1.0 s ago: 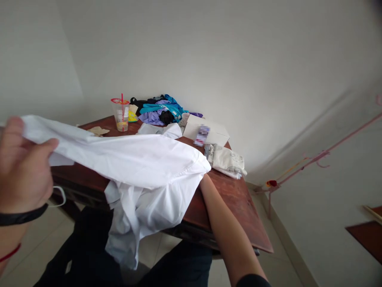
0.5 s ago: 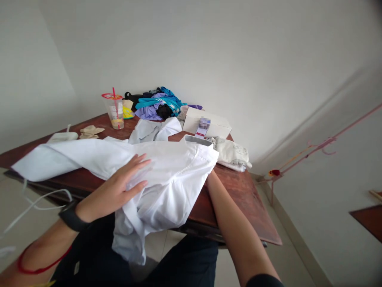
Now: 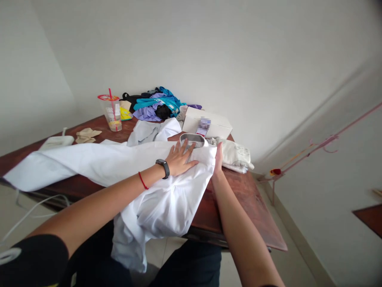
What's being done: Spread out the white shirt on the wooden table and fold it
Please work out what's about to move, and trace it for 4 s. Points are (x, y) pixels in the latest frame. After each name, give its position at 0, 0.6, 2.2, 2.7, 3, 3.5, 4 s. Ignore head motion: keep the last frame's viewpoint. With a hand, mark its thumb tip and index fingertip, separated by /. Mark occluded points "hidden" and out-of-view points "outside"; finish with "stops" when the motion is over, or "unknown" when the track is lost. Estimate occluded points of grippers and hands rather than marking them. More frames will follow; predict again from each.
left hand: (198, 162)/(195, 144) (191, 161)/(190, 148) (189, 148)/(185, 149) (181, 137)/(179, 138) (184, 141)/(182, 141) (197, 167)/(197, 169) (195, 160)/(196, 161)

